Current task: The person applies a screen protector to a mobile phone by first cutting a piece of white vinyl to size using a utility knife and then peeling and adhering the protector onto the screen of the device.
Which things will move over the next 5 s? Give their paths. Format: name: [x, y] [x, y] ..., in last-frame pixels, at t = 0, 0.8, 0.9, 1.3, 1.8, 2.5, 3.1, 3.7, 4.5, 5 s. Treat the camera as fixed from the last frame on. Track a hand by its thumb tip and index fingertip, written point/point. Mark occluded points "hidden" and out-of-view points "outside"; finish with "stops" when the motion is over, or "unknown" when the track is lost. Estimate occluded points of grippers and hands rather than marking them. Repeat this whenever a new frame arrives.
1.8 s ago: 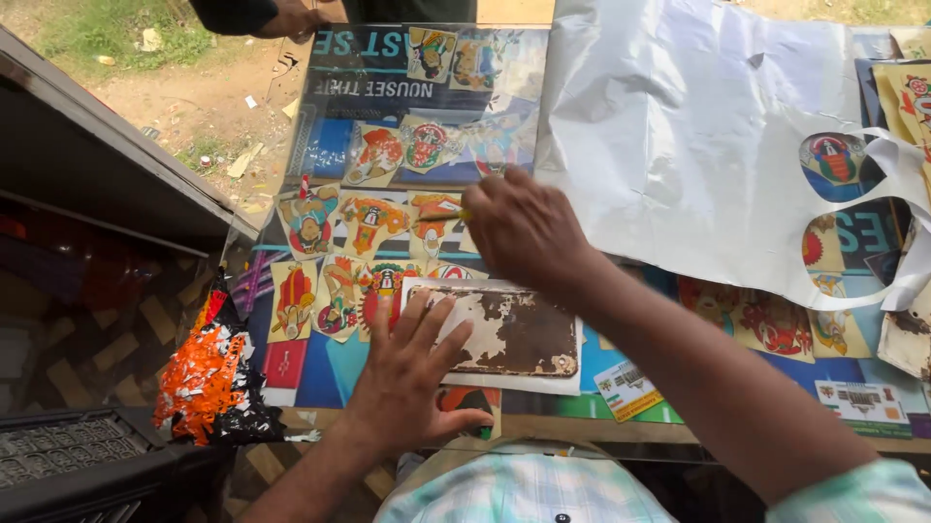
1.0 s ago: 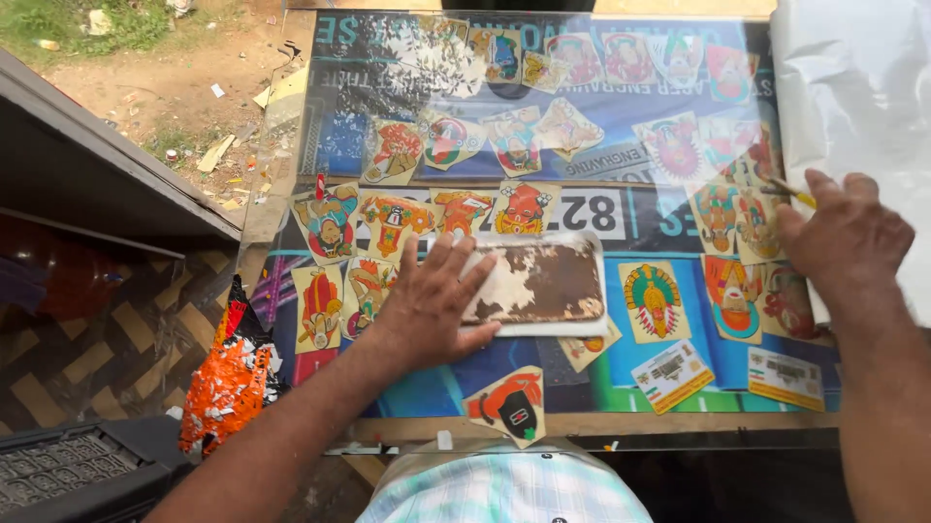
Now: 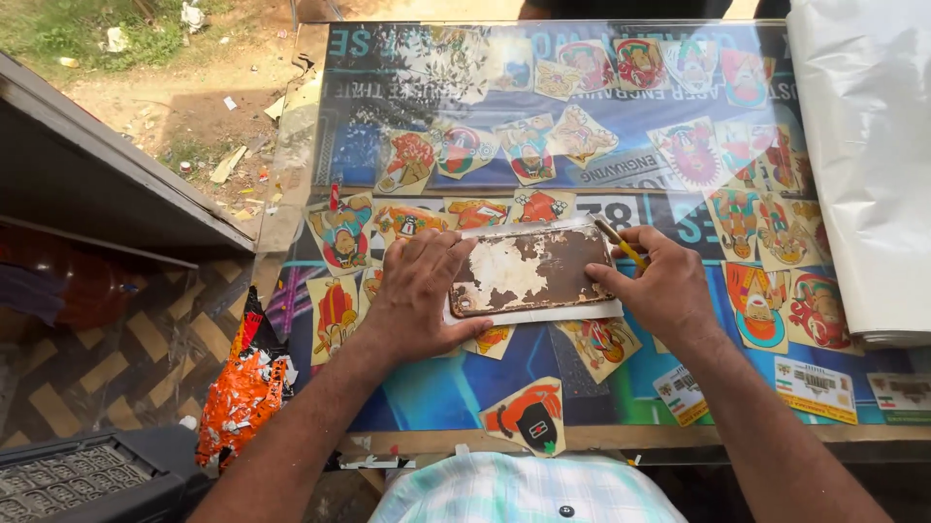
worn brown phone-shaped plate: [529, 270] [675, 172] [663, 183] [567, 215] stops
yellow utility knife: [623, 245] [783, 167] [762, 175] [744, 208] [539, 324] [554, 369] [553, 367] [612, 289] [704, 273] [704, 273]
small white vinyl piece: [545, 314] [549, 271] [547, 273] [494, 278] [439, 312] [492, 321] [500, 331] [498, 327] [537, 374] [542, 377]
left hand: [486, 328]/[469, 242] [511, 283]/[469, 204] [498, 265]/[470, 206] [425, 225]/[427, 222] [521, 379]/[506, 323] [492, 307]/[454, 220] [500, 318]/[487, 241] [465, 266]/[448, 272] [490, 295]/[500, 306] [480, 294]/[499, 300]
right hand: [590, 271]/[622, 239] [758, 180]/[755, 185] [742, 186]/[740, 190] [692, 210]/[707, 238] [512, 343]/[546, 324] [528, 361]/[571, 350] [529, 360]/[575, 349] [585, 299]/[606, 285] [517, 329]/[516, 296] [506, 330]/[501, 287]

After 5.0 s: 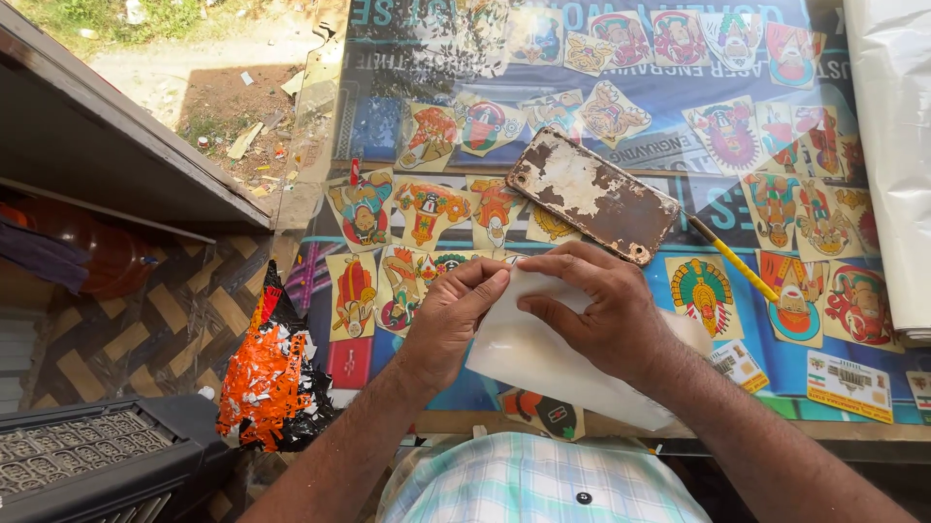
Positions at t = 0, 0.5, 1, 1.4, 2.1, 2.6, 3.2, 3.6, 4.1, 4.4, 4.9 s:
small white vinyl piece: [560, 360] [560, 369] [569, 373] [568, 359] [561, 366] [555, 368] [529, 321] [544, 308] [546, 312] [528, 258] [531, 298]
left hand: [498, 272]/[518, 279] [502, 288]/[512, 299] [505, 294]/[518, 308] [517, 306]/[527, 316] [517, 309]/[529, 322] [518, 316]/[525, 324] [508, 268]/[511, 280] [528, 303]/[524, 271] [498, 265]/[517, 266] [496, 242]/[494, 215] [501, 244]/[516, 239]
right hand: [524, 311]/[521, 266] [533, 312]/[542, 291] [530, 322]/[524, 301] [530, 331]/[545, 308] [526, 340]/[528, 314] [532, 338]/[532, 330] [549, 305]/[562, 299] [554, 232]/[569, 229] [573, 276]/[617, 173] [572, 262]/[603, 193] [585, 289]/[616, 217]

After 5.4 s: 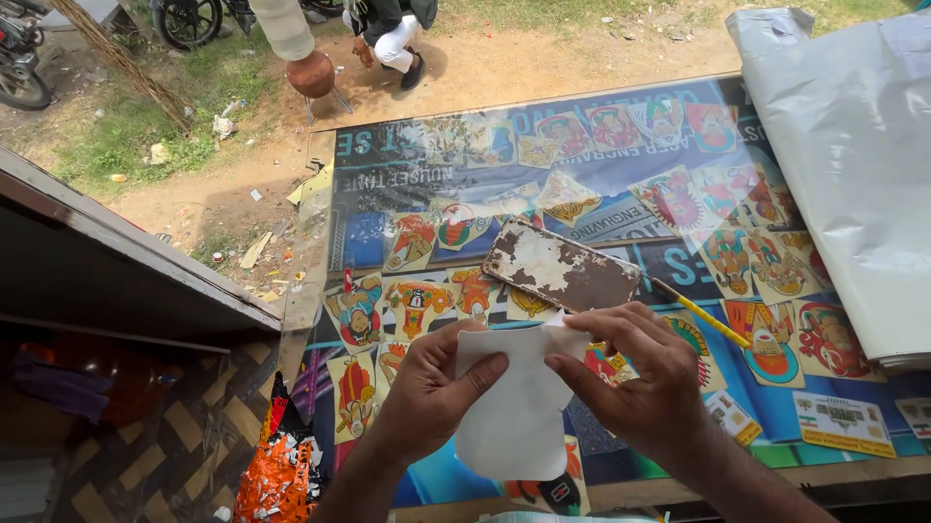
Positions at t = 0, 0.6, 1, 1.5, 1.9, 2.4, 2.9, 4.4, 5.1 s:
small white vinyl piece: [515, 401] [529, 440] [526, 447] [528, 449] [528, 447] [546, 431] [536, 388] [511, 391] [511, 391]
left hand: [502, 364]/[508, 362] [452, 364]/[497, 357] [504, 355]/[495, 374] [506, 345]/[499, 361] [508, 344]/[506, 356] [520, 361]/[529, 346] [456, 343]/[464, 313] [573, 404]/[574, 358] [574, 400]/[564, 351]
right hand: [553, 365]/[569, 334] [549, 389]/[549, 373] [538, 408]/[525, 385] [543, 440]/[536, 419] [556, 460]/[555, 439] [568, 395]/[585, 311] [598, 393]/[593, 352] [556, 395]/[553, 346] [555, 394]/[550, 345]

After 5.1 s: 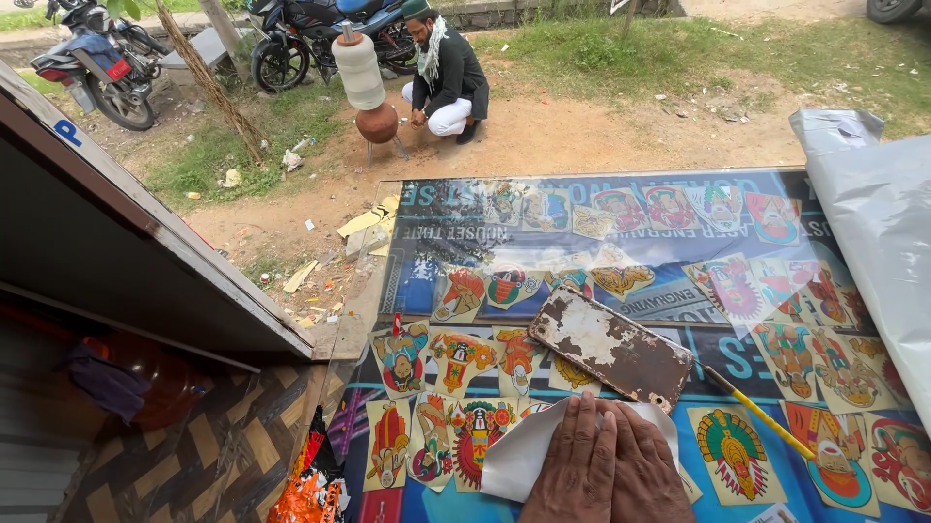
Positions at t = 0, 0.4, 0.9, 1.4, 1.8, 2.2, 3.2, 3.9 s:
small white vinyl piece: [545, 450] [565, 445] [570, 472] [578, 478] [578, 482] [579, 483] [573, 480] [582, 475]
left hand: [612, 471]/[605, 416] [556, 480]/[544, 470] [445, 427]/[440, 428] [494, 457]/[481, 438] [521, 431]/[518, 418] [515, 434]/[514, 429] [512, 430]/[514, 436] [529, 424]/[534, 433]
right hand: [592, 460]/[590, 408] [580, 458]/[581, 404] [589, 415]/[590, 399] [547, 440]/[541, 430] [531, 446]/[537, 419] [532, 446]/[538, 415] [531, 453]/[533, 412] [535, 453]/[537, 432]

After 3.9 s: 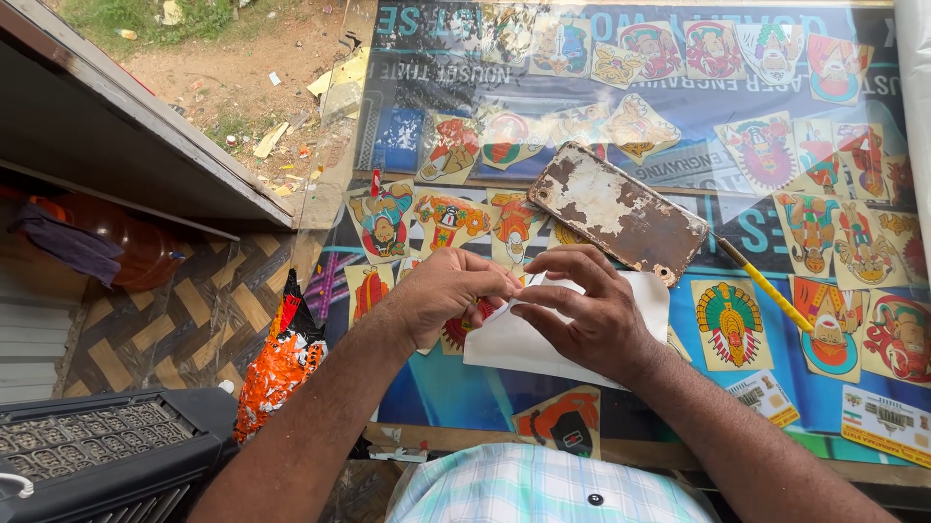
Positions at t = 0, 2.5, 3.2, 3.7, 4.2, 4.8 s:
worn brown phone-shaped plate: [618, 214] [618, 206] [570, 315] [603, 247] [559, 184] [559, 184]
small white vinyl piece: [560, 334] hidden hidden [874, 303] [700, 234] [685, 241]
left hand: [510, 285]/[515, 294] [617, 254]/[596, 166] [583, 291]/[569, 228] [630, 289]/[607, 167] [706, 315]/[676, 233] [621, 204]/[652, 213]

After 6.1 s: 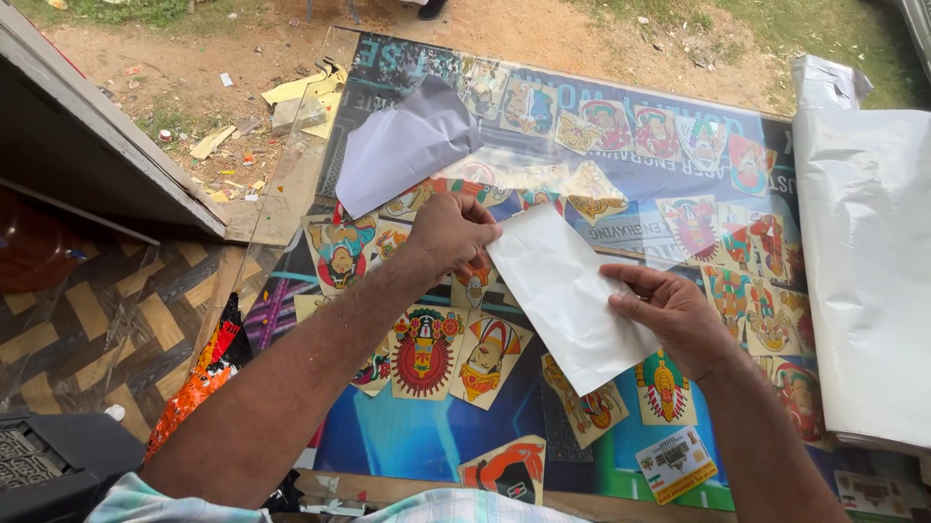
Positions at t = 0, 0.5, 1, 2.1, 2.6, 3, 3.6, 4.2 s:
small white vinyl piece: [572, 295] [567, 298] [564, 283] [562, 278] [562, 279] [559, 281] [566, 282] [568, 283]
left hand: [499, 231]/[493, 232] [490, 224]/[482, 231] [493, 224]/[482, 231] [491, 225]/[480, 229] [493, 228]/[479, 229] [480, 225]/[460, 196] [549, 328]/[535, 225] [556, 316]/[535, 216]
right hand: [614, 302]/[602, 273] [606, 295]/[596, 268] [597, 285]/[595, 264] [591, 283]/[590, 256] stops

